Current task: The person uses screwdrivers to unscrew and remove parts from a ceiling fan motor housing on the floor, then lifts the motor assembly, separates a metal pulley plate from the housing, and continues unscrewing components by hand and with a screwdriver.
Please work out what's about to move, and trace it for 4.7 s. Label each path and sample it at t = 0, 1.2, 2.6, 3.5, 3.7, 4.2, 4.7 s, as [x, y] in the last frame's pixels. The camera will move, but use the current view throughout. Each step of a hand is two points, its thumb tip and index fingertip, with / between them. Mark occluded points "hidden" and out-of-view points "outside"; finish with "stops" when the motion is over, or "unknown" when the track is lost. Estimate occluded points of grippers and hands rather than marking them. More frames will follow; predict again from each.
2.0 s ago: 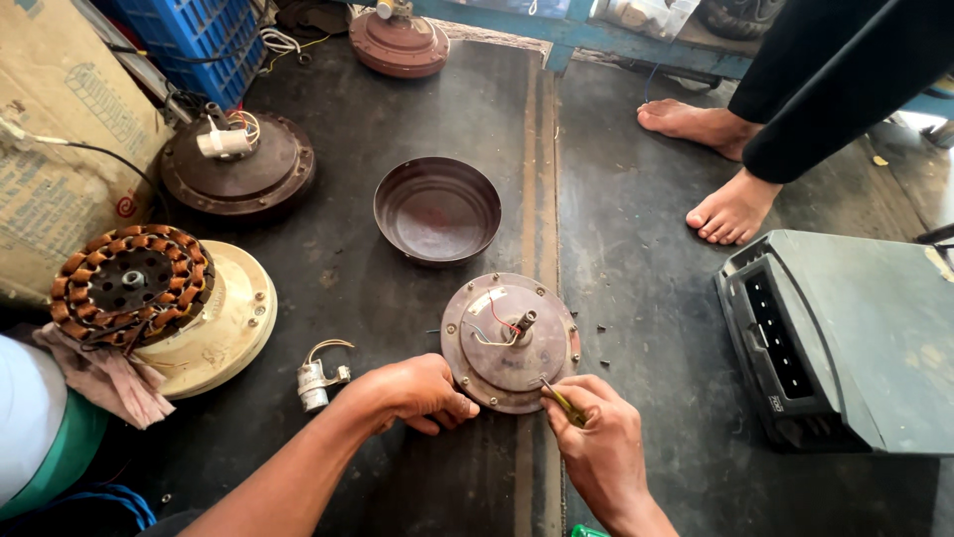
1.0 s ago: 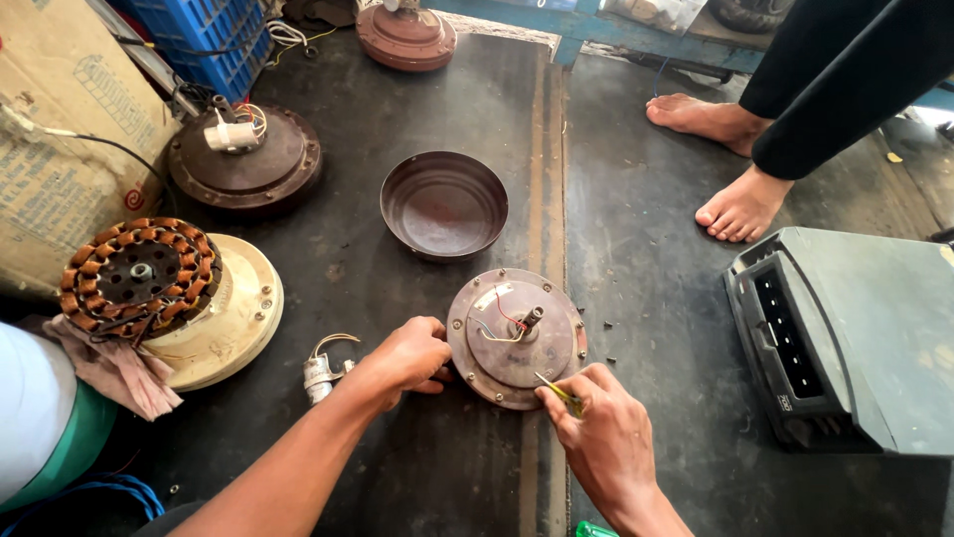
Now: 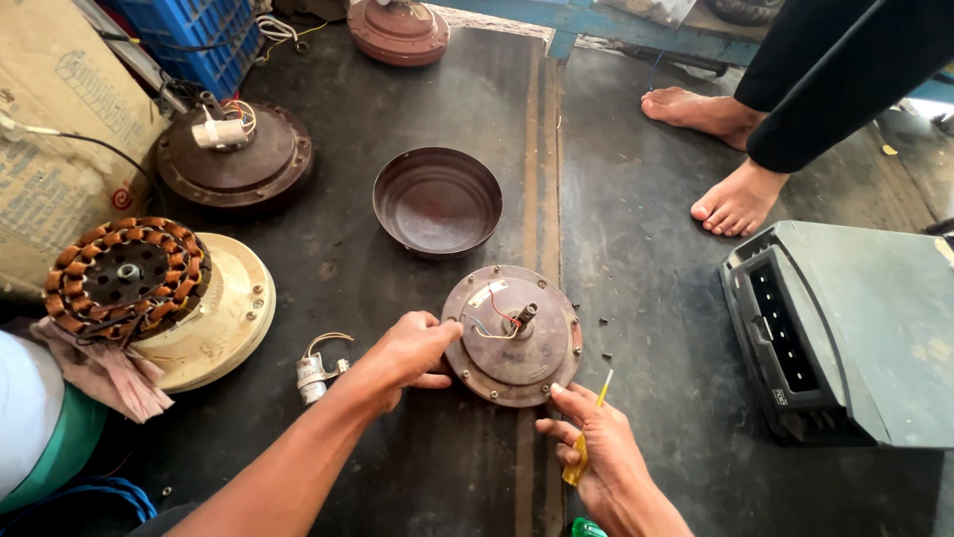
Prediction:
brown ceiling fan motor with shaft: [511, 336] [516, 317] [513, 314] [514, 331] stops
small yellow screwdriver: [584, 437] [579, 334] [570, 318] [599, 346] [606, 375] [602, 374] [580, 380]
left hand: [453, 327]/[452, 342] [456, 293]/[466, 325] [451, 291]/[465, 317] [455, 311]/[462, 344] stops
right hand: [559, 387]/[557, 386] [551, 346]/[561, 342] [557, 349]/[562, 340] [592, 360]/[578, 329] [610, 394]/[607, 364] [602, 384]/[593, 368] [593, 395]/[584, 384]

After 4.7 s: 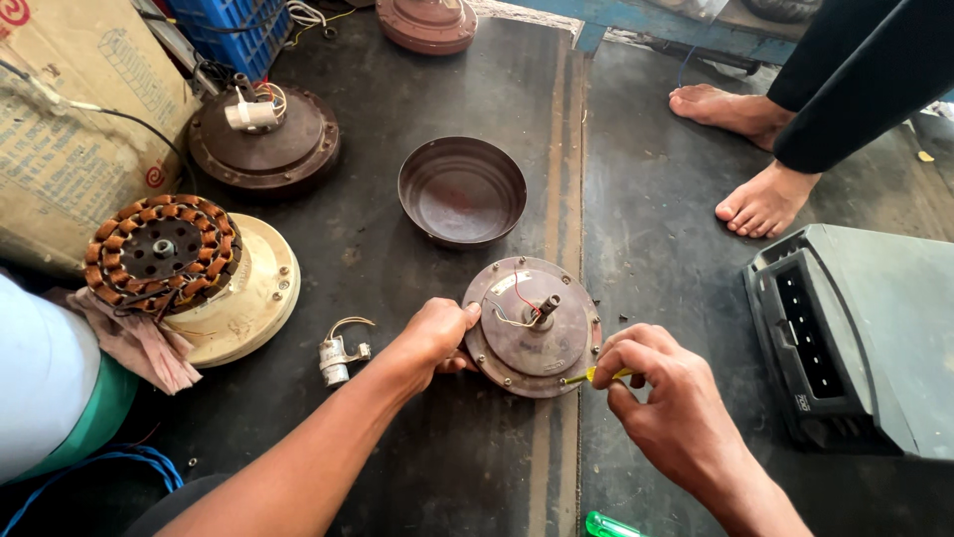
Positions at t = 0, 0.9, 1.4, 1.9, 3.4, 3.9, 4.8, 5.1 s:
left hand: [475, 305]/[474, 331] [476, 305]/[475, 328] [476, 306]/[475, 330] [474, 306]/[472, 331] [555, 314]/[533, 285] [472, 294]/[466, 290] [474, 293]/[464, 300] [471, 294]/[457, 290]
right hand: [611, 389]/[604, 379] [616, 388]/[611, 384] [584, 363]/[598, 335] [582, 361]/[590, 329] [575, 368]/[596, 346] [582, 365]/[589, 339] [589, 358]/[597, 329] [580, 364]/[591, 335]

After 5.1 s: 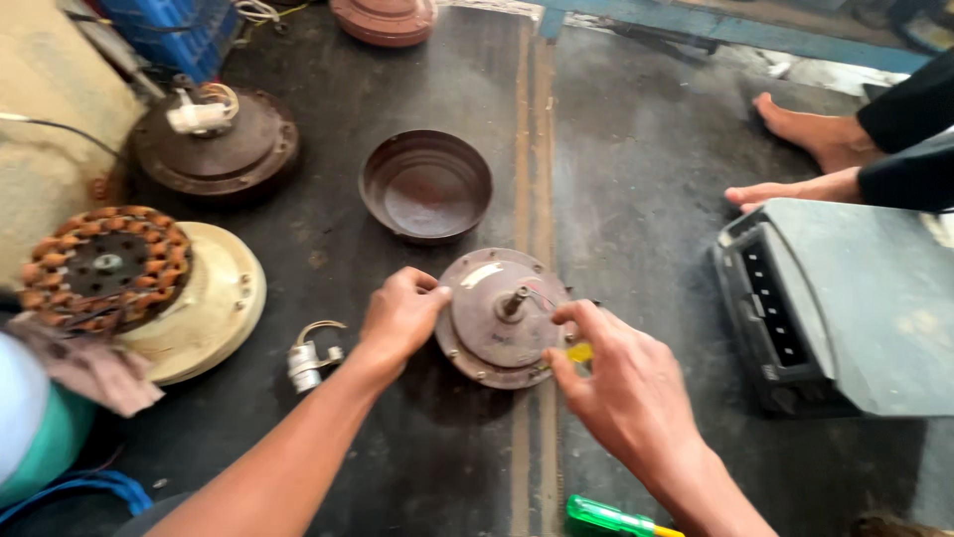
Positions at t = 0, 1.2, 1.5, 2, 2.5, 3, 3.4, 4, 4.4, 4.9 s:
small yellow screwdriver: [575, 354] [575, 349] [575, 354] [610, 381] [606, 414] [604, 429] stops
large green screwdriver: [620, 519] [620, 519] [620, 519] [620, 519] [594, 457] [626, 395] [615, 399] [648, 363] [623, 354] [624, 336]
right hand: [553, 351]/[562, 322] [556, 334]/[569, 323] [556, 345]/[564, 319] [588, 424]/[604, 411] [589, 480]/[596, 442] [611, 404]/[606, 358] [597, 395]/[635, 338] [643, 364]/[722, 324] [623, 367]/[664, 320] [622, 338]/[659, 288]

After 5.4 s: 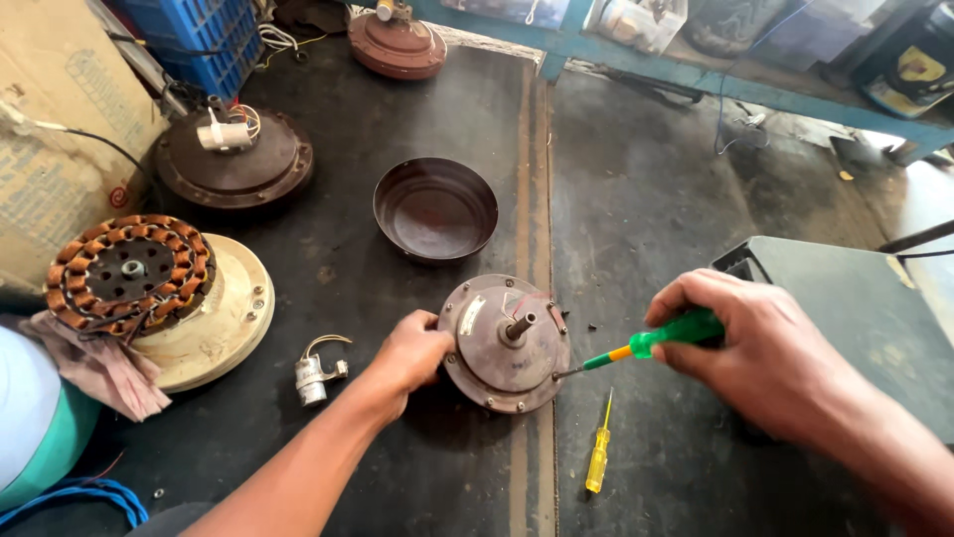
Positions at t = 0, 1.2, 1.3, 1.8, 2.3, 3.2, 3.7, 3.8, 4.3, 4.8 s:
large green screwdriver: [641, 346] [626, 371] [631, 368] [627, 364] [632, 374] [613, 368] [622, 409] [620, 409] [677, 384] [628, 322]
left hand: [450, 341]/[446, 324] [459, 305]/[450, 328] [457, 305]/[446, 324] [455, 305]/[452, 303] [460, 303]/[456, 308] [459, 300]/[460, 317] [469, 284]/[463, 297] [464, 289]/[462, 297] [463, 300]/[476, 295] [464, 295]/[474, 295]
right hand: [637, 341]/[649, 314] [672, 386]/[697, 356] [675, 385]/[672, 345] [667, 384]/[676, 337] [671, 382]/[703, 379] [684, 401]/[661, 372] [649, 428]/[639, 420] [657, 433]/[650, 423] [708, 422]/[697, 388] [680, 362]/[658, 336]

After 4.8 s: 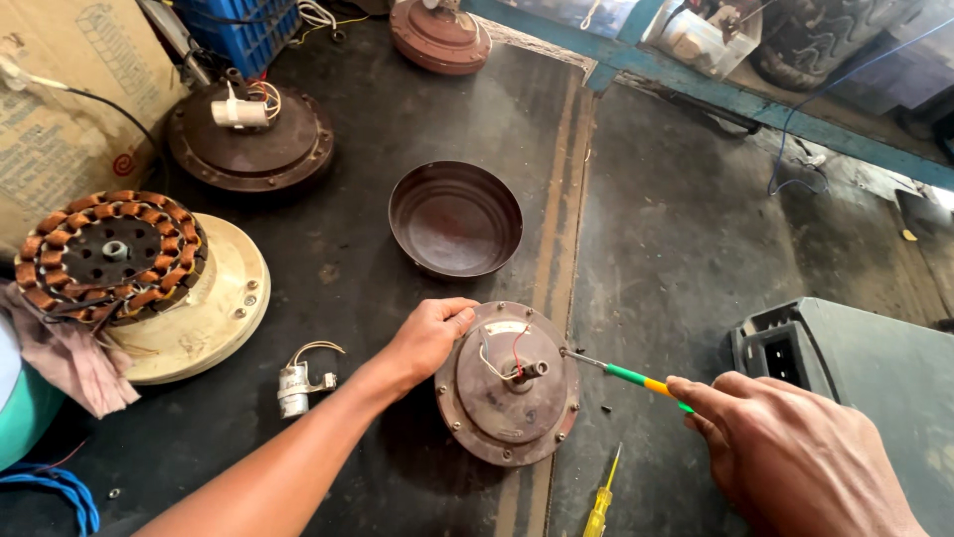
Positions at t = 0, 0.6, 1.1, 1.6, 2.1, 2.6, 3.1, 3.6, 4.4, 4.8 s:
brown ceiling fan motor with shaft: [507, 383] [513, 384] [512, 386] [507, 383] [517, 386] [512, 386] [506, 380] [461, 364] [382, 352] [381, 345]
dark brown bowl-shaped motor cover: [455, 219] [455, 219] [455, 219] [455, 219] [455, 219] [455, 219] [455, 219] [455, 219] [455, 219] [494, 257]
large green screwdriver: [656, 386] [637, 353] [613, 310] [679, 473] [675, 473] [678, 461] stops
left hand: [474, 312]/[485, 313] [474, 305]/[475, 311] [473, 309]/[475, 316] [465, 306]/[470, 296] [539, 380]/[546, 358] [555, 385]/[516, 352] [461, 297]/[460, 299] [433, 270]/[430, 272] [350, 274]/[360, 273] [351, 279]/[366, 272]
right hand: [706, 431]/[684, 395] [734, 392]/[676, 348] [664, 349]/[661, 350] [671, 477]/[671, 453] [641, 512]/[644, 485] [560, 415]/[565, 411] [558, 404]/[559, 403] [477, 386]/[502, 351] [503, 263]/[510, 273] [531, 299]/[541, 280]

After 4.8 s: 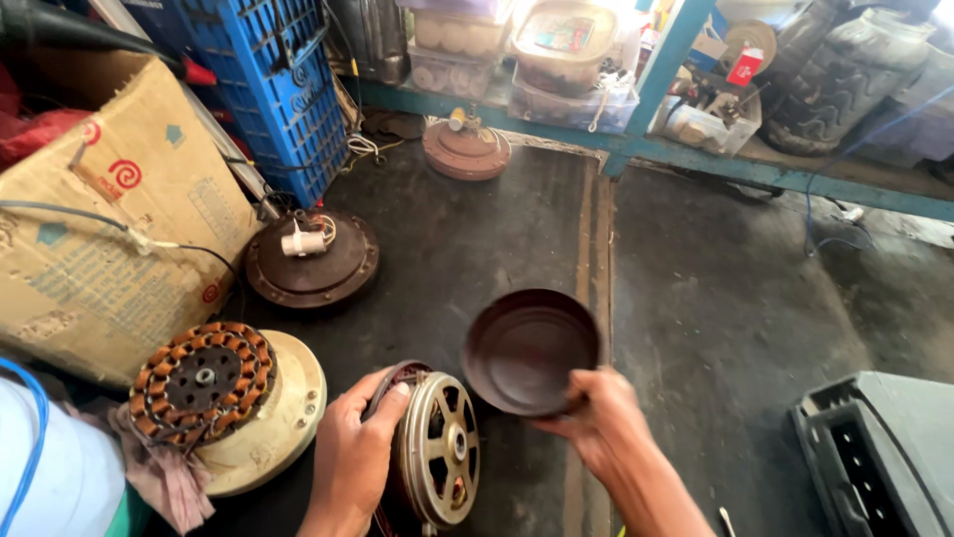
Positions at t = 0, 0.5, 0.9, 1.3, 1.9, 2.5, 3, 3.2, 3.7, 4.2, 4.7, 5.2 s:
brown ceiling fan motor with shaft: [431, 449] [446, 457] [446, 456] [457, 455] [474, 467] [478, 475] [472, 468] [468, 457] [433, 428] [424, 427] [433, 426] [416, 421]
dark brown bowl-shaped motor cover: [532, 352] [578, 361] [661, 375] [702, 456] [539, 494] [505, 483] [498, 475] [493, 463] [483, 449] [456, 436] [476, 433] [527, 453]
left hand: [401, 387]/[414, 376] [430, 390]/[428, 371] [424, 389]/[425, 368] [430, 378]/[440, 372] [453, 395]/[458, 378] [470, 404]/[482, 388] [479, 419]/[485, 399] [470, 411]/[467, 409] [400, 366]/[425, 362] [412, 369]/[435, 364] [409, 367]/[431, 364] [367, 349]/[364, 378]
right hand: [573, 388]/[581, 366] [647, 377]/[611, 321] [685, 431]/[693, 381] [688, 462]/[670, 422] [608, 471]/[555, 434] [516, 457]/[519, 396] [526, 432]/[507, 383] [517, 405]/[506, 380] [504, 397]/[506, 373] [461, 403]/[501, 359] [497, 405]/[505, 364] [603, 433]/[556, 414]

